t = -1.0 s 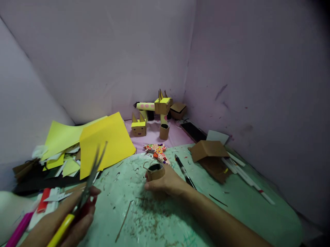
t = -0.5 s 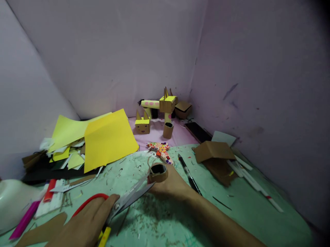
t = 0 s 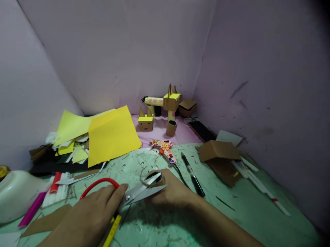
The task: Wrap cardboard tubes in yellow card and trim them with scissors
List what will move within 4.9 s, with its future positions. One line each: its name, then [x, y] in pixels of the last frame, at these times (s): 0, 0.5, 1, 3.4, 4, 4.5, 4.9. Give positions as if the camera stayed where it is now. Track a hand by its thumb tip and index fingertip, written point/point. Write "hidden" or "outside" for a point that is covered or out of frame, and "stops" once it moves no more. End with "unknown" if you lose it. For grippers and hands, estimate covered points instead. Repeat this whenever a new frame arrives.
scissors with red and yellow handles: [126, 198] [133, 197] [134, 200] [121, 191] [97, 174] stops
brown cardboard tube: [155, 180] [153, 182] [153, 183] [157, 176] [152, 173] [142, 133] [129, 148]
left hand: [102, 209]/[126, 188] [109, 208]/[132, 190] [111, 210]/[133, 194] [109, 197]/[122, 184] [114, 186]/[117, 166] [147, 142]/[143, 135] [134, 157]/[130, 150]
right hand: [148, 200]/[151, 193] [146, 202]/[150, 196] [146, 201]/[150, 195] [143, 187]/[151, 177] [139, 192]/[146, 169] [170, 128]/[174, 116] [166, 127]/[167, 121]

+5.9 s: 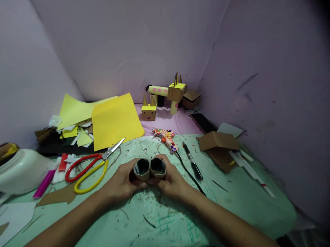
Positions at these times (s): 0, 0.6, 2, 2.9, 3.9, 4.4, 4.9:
brown cardboard tube: [142, 170] [143, 170] [141, 160] [134, 163] [132, 164] [135, 158] [137, 152]
brown cardboard tube: [158, 168] [159, 168] [156, 159] [170, 120] [171, 124] [170, 126] [157, 138]
left hand: [147, 182]/[146, 174] [146, 182]/[145, 175] [143, 174]/[139, 166] [139, 167]/[139, 155] [134, 169]/[135, 151] unknown
right hand: [150, 181]/[153, 164] [151, 182]/[153, 164] [150, 170]/[150, 159] [165, 126]/[167, 119] [164, 127]/[167, 118] [165, 127]/[165, 118] [160, 138]/[153, 128]

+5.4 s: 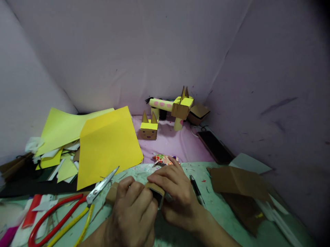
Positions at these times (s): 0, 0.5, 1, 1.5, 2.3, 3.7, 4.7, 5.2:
brown cardboard tube: [112, 194] [112, 194] [112, 194] [112, 194] [112, 194] [123, 209] [137, 183] [140, 194]
brown cardboard tube: [156, 194] [159, 188] [155, 185] [150, 160] [152, 173] [186, 194] [166, 193] [168, 200]
left hand: [150, 202]/[157, 210] [148, 196]/[157, 196] [137, 193]/[146, 198] [144, 170]/[145, 164] [140, 179]/[139, 189] [106, 222]/[128, 203] [144, 176]/[145, 170] [144, 172]/[153, 182]
right hand: [160, 191]/[149, 180] [160, 185]/[151, 175] [161, 180]/[165, 155] [161, 185]/[167, 168] [160, 176]/[164, 188] [162, 183]/[168, 161] [157, 173]/[159, 169] [166, 164]/[155, 174]

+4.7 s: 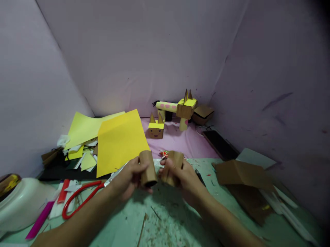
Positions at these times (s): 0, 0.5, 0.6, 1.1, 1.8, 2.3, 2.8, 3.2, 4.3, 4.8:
brown cardboard tube: [147, 169] [151, 176] [151, 177] [150, 176] [152, 201] [151, 201] [149, 170] [146, 171] [148, 216] [153, 216]
brown cardboard tube: [172, 168] [174, 174] [174, 175] [172, 174] [169, 198] [168, 195] [184, 133] [181, 132] [180, 135] [180, 135]
bright yellow card sheet: [122, 141] [122, 141] [122, 141] [122, 141] [122, 141] [122, 141] [122, 141] [122, 141] [125, 143] [100, 148]
left hand: [154, 162]/[154, 161] [153, 160]/[161, 169] [153, 160]/[161, 168] [152, 160]/[158, 166] [154, 218]/[157, 195] [157, 219]/[157, 195] [153, 180]/[150, 167] [150, 180]/[148, 168] [103, 149]/[102, 147] [90, 167]/[86, 170]
right hand: [164, 159]/[166, 159] [173, 155]/[163, 163] [172, 153]/[162, 162] [171, 154]/[159, 165] [163, 213]/[158, 194] [160, 213]/[157, 194] [176, 140]/[181, 134] [177, 134]/[182, 128] [149, 215]/[155, 197] [153, 215]/[155, 199]

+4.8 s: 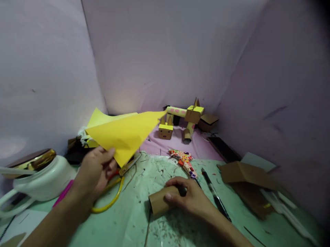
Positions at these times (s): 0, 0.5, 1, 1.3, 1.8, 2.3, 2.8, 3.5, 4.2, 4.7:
brown cardboard tube: [164, 200] [165, 198] [169, 194] [163, 195] [151, 197] [142, 178] [147, 178] outside [168, 198] [170, 202]
bright yellow card sheet: [126, 134] [144, 163] [144, 162] [140, 160] [137, 154] [146, 148] [145, 149] [151, 177] stops
left hand: [118, 148]/[113, 151] [132, 192]/[131, 183] [158, 220]/[167, 198] [154, 211]/[158, 194] [143, 201]/[151, 186] [137, 183]/[144, 167] [140, 184]/[148, 170] outside/[157, 229] [169, 205]/[167, 193] [168, 210]/[168, 194]
right hand: [165, 197]/[165, 187] [184, 172]/[180, 171] [177, 171]/[178, 175] [171, 167]/[166, 171] [177, 159]/[155, 161] [190, 158]/[179, 164] unknown

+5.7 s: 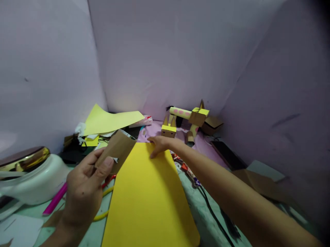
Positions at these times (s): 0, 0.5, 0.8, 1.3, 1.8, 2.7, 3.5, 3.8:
brown cardboard tube: [116, 152] [137, 181] [150, 198] [171, 227] [183, 237] [188, 241] [190, 242] [201, 242]
bright yellow card sheet: [148, 196] [134, 118] [144, 191] [157, 184] [161, 192] stops
right hand: [151, 155]/[147, 141] [162, 90]/[157, 91] [179, 242]/[168, 246] outside outside/[201, 246] outside outside outside

